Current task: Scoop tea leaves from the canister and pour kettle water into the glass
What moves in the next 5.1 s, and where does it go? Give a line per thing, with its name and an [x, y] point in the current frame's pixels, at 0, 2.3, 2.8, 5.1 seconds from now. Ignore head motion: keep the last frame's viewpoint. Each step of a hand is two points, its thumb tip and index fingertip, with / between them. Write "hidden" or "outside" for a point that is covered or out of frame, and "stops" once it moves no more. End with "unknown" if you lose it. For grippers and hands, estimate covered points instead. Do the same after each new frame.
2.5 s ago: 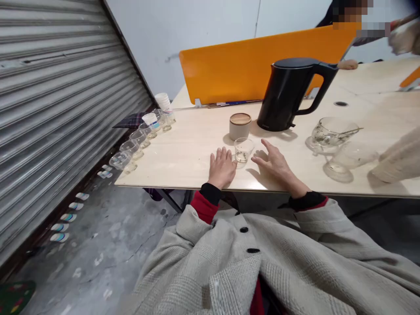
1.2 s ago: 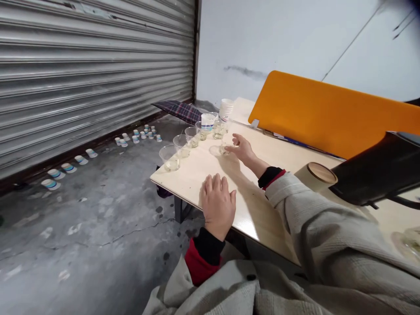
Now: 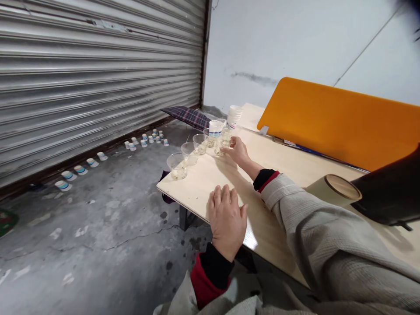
clear plastic cup: hidden outside outside [318, 226]
right hand: [220, 148]/[229, 139] outside outside [393, 289]/[378, 272]

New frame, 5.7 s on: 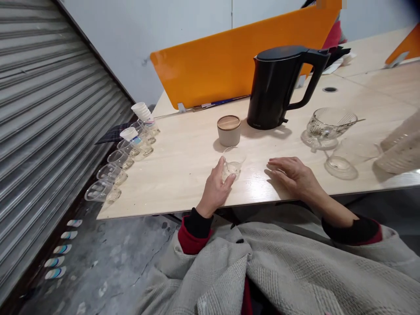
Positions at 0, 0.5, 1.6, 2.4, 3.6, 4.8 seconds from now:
beige ceramic tea canister: [229, 132] [229, 132] [225, 134] [260, 178] [242, 181] [244, 184]
round wooden lid: [228, 123] [228, 123] [224, 124] [268, 168] [250, 168] [288, 160]
left hand: [234, 174]/[225, 156] [239, 173]/[231, 152] [246, 165]/[230, 146] [248, 206]/[223, 173] [255, 193]/[233, 168] [255, 194]/[232, 169]
right hand: [271, 170]/[266, 166] [250, 133]/[247, 124] [216, 132]/[220, 119] [255, 182]/[248, 145] [239, 183]/[235, 155] [346, 122]/[377, 106]

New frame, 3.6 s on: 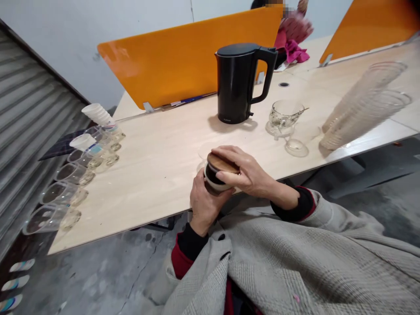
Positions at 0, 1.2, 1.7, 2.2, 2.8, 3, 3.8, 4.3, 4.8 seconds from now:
beige ceramic tea canister: [219, 177] [221, 179] [223, 179] [223, 180] [225, 184] [225, 184] [225, 184] [221, 179] [221, 178]
round wooden lid: [222, 163] [253, 151] stops
long golden spoon: [295, 115] [293, 115] [275, 134] [243, 165] [239, 172] [242, 176] [233, 179] [235, 161] [237, 156]
left hand: [232, 186]/[208, 166] [232, 187]/[207, 167] [236, 191]/[208, 168] [237, 194]/[208, 168] [238, 200]/[206, 171] [238, 200]/[206, 171] [238, 199]/[207, 171] [236, 192]/[206, 169] [235, 191]/[206, 169]
right hand: [213, 180]/[206, 152] [297, 112]/[316, 98] unknown

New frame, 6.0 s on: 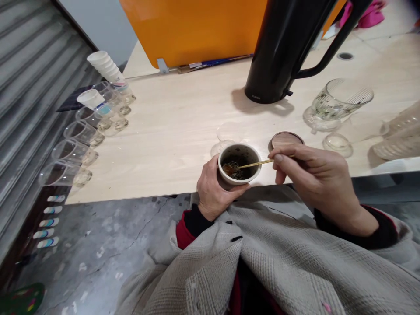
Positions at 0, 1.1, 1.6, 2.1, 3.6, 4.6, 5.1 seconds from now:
beige ceramic tea canister: [238, 167] [238, 168] [237, 167] [237, 167] [237, 167] [232, 170] [229, 174]
round wooden lid: [287, 142] [287, 142] [287, 142] [287, 142] [281, 143] [232, 165] [230, 166]
long golden spoon: [252, 164] [255, 129] [255, 130] [260, 127] [362, 102] stops
left hand: [252, 185]/[223, 154] [249, 183]/[221, 154] [249, 182]/[221, 154] [248, 181]/[221, 154] [249, 182]/[222, 154] [248, 180]/[225, 155] [244, 186]/[214, 151]
right hand: [273, 155]/[267, 160] [283, 134]/[269, 133] [285, 134]/[272, 133] [290, 130]/[279, 130] [272, 145]/[279, 128] [223, 183]/[216, 152] [274, 165]/[266, 118]

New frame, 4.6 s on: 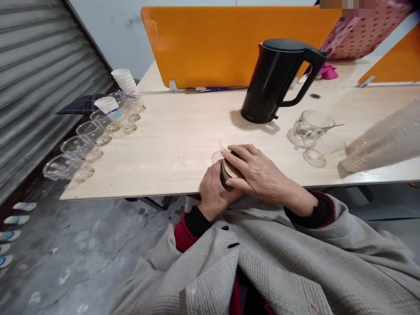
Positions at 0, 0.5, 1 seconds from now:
beige ceramic tea canister: [231, 173] [229, 174] [210, 113]
round wooden lid: [233, 164] [231, 165] [212, 100]
left hand: [245, 182]/[225, 159] [242, 186]/[217, 154] [218, 120]/[204, 103]
right hand: [223, 182]/[218, 155] [267, 163]/[260, 129] [278, 151]/[266, 146]

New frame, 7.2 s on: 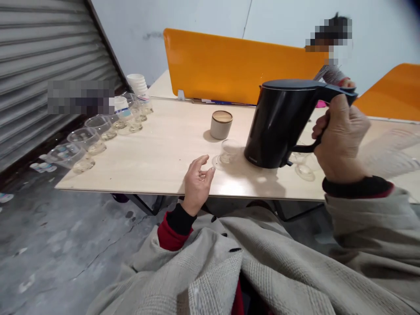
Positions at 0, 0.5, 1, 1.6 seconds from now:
black electric kettle: [281, 123] [268, 108] [271, 107] [271, 107]
left hand: [213, 167]/[210, 157] [212, 168]/[211, 159] [212, 165]/[210, 153] [219, 163]/[217, 145]
right hand: [333, 101]/[332, 112] [316, 88]/[305, 98] [307, 111]/[327, 94] [232, 153]/[224, 144]

